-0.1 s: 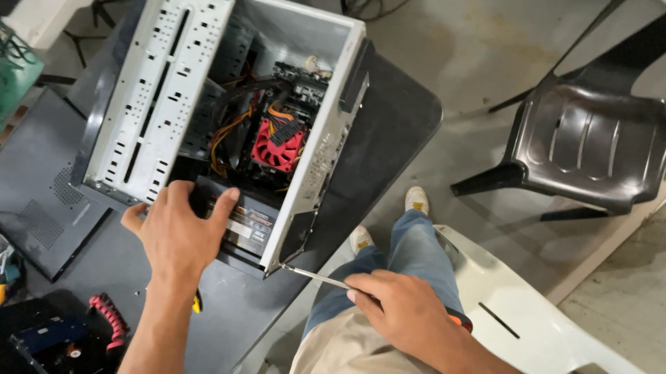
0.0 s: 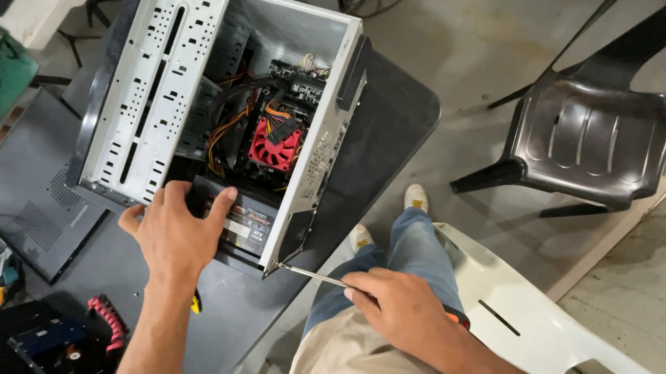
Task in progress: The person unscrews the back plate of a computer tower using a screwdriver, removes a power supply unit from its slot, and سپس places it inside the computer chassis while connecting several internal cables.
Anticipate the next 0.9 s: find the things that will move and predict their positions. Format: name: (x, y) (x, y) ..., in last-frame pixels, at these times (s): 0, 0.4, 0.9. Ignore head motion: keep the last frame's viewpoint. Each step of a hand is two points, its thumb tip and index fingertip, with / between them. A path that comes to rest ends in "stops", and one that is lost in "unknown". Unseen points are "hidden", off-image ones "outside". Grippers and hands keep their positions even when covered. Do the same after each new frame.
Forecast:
right hand: (352, 292)/(347, 290) (348, 289)/(344, 288) (349, 288)/(365, 297)

